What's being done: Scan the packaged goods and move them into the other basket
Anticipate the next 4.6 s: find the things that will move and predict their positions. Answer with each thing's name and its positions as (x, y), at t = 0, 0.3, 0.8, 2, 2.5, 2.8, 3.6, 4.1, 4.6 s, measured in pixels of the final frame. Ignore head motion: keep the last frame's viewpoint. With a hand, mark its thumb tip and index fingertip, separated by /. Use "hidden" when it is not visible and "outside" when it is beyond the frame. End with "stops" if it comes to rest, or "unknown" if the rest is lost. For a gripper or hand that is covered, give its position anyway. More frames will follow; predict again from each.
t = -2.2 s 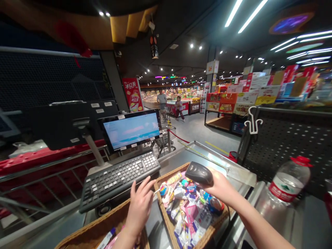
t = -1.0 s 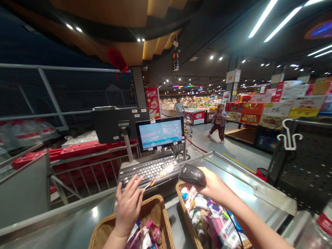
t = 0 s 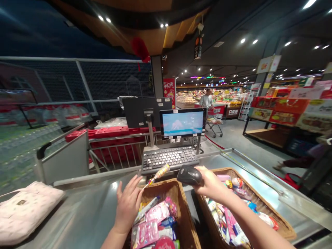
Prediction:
black handheld barcode scanner: (190, 176) (180, 184) (174, 195) (258, 182) (254, 176) (247, 169) (204, 163) (198, 167) (196, 171)
yellow twisted lollipop: (159, 174) (152, 188) (149, 206) (154, 199) stops
dark pink flat snack packet: (233, 214) (233, 214) (233, 214) (233, 214) (229, 199) (215, 172) (185, 156) (179, 157) (176, 160)
left hand: (142, 191)/(145, 191) (133, 206)/(136, 204) (131, 217)/(133, 219) (230, 198)/(233, 203) (222, 188)/(227, 188) (207, 165)/(208, 169) (177, 151)/(178, 154) (170, 152)/(172, 157) (165, 154)/(168, 159)
right hand: (198, 185)/(193, 183) (188, 194)/(181, 191) (182, 205)/(177, 202) (266, 195)/(258, 185) (258, 186)/(252, 178) (252, 179)/(244, 166) (210, 174)/(202, 162) (207, 179)/(197, 168) (206, 184)/(194, 174)

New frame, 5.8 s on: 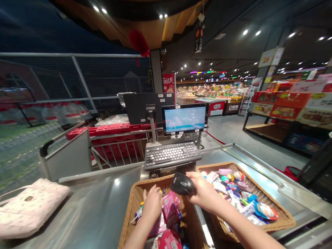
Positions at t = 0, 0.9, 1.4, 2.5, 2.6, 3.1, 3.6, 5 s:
black handheld barcode scanner: (183, 184) (256, 173) (265, 172) (261, 168) (262, 169) (262, 168) (262, 168) (234, 164)
dark pink flat snack packet: (169, 205) (168, 196) stops
white and blue candy stick packet: hidden hidden hidden (236, 190) (236, 190) (237, 192) (236, 174) (203, 149)
left hand: (160, 196)/(164, 198) (229, 188)/(229, 189) (238, 204)/(240, 205) (225, 188)/(226, 186) (227, 193)/(226, 188) (230, 193)/(230, 190) (228, 179)/(228, 176) (196, 155)/(196, 154)
right hand: (191, 194)/(183, 189) (262, 184)/(254, 169) (271, 183)/(261, 168) (266, 179)/(258, 163) (266, 179)/(258, 163) (268, 179)/(259, 164) (265, 178)/(258, 163) (240, 173)/(230, 161)

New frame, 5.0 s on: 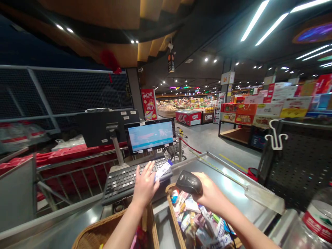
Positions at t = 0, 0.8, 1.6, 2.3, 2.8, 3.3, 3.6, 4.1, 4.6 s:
black handheld barcode scanner: (189, 183) (160, 198) (135, 228) (185, 194) (211, 184) (216, 181) (213, 181) (207, 182) (192, 181)
white and blue candy stick packet: (163, 170) (135, 187) outside outside stops
white and blue candy stick packet: hidden hidden hidden hidden hidden hidden (203, 200) (194, 192) (177, 173)
left hand: (157, 178)/(158, 177) (126, 200)/(127, 199) outside (167, 232)/(167, 220) (206, 209)/(208, 207) (208, 205)/(213, 207) (200, 210)/(203, 213) (180, 192)/(183, 191) (166, 178)/(167, 178)
right hand: (195, 193)/(186, 181) (168, 209)/(159, 199) (144, 240)/(134, 234) (192, 208)/(183, 193) (217, 195)/(208, 181) (220, 191)/(213, 179) (218, 192)/(210, 178) (214, 193)/(205, 178) (198, 192)/(191, 179)

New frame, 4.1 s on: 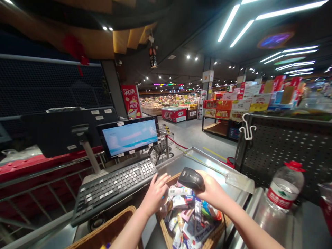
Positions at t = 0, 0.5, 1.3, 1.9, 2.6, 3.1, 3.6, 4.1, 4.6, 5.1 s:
black handheld barcode scanner: (191, 180) (177, 182) (159, 190) (140, 210) (113, 247) (160, 204) (195, 184) (200, 177) stops
white and blue candy stick packet: (179, 191) (160, 176) (138, 178) (107, 208) outside hidden hidden hidden hidden hidden
left hand: (165, 194)/(168, 192) (149, 182)/(150, 182) (128, 187)/(129, 185) (96, 222)/(97, 221) outside (121, 247)/(125, 224) (174, 213)/(177, 193) (182, 198)/(186, 195) (185, 231)/(178, 198) (185, 227)/(182, 196)
right hand: (198, 190)/(189, 176) (183, 192)/(175, 180) (168, 202)/(156, 188) (151, 221)/(136, 211) outside (167, 216)/(155, 199) (201, 196)/(192, 181) (206, 187)/(198, 174) stops

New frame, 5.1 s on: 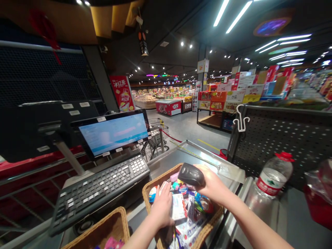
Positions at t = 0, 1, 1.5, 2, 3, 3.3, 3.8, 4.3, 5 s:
black handheld barcode scanner: (191, 176) (155, 177) (131, 193) (116, 208) outside outside (136, 226) (178, 185) (186, 176)
white and red flat snack pouch: (178, 207) (131, 181) (103, 195) (83, 213) outside outside outside stops
left hand: (176, 226)/(173, 193) (124, 193)/(123, 174) (94, 210)/(92, 187) (76, 229)/(72, 202) outside outside outside/(124, 245) (178, 218)/(173, 205) unknown
right hand: (195, 186)/(189, 171) (161, 188)/(154, 179) (141, 203)/(128, 194) (126, 219)/(115, 214) outside outside (145, 240)/(135, 233) (185, 198)/(176, 187) (191, 187)/(183, 172)

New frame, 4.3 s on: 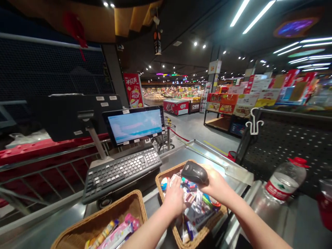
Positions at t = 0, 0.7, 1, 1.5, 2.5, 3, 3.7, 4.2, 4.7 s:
black handheld barcode scanner: (195, 173) (200, 167) (201, 168) (196, 170) (184, 175) (171, 181) (131, 215) (117, 232) (165, 196)
slim pink candy packet: (190, 198) (190, 195) (190, 194) (178, 179) (163, 166) (147, 174) (103, 222) outside hidden
right hand: (201, 184)/(193, 174) (205, 176)/(198, 163) (206, 177)/(198, 163) (202, 180)/(194, 168) (190, 184)/(181, 175) (180, 191)/(171, 187) (143, 225)/(138, 225) (130, 242)/(123, 240) (173, 207)/(164, 202)

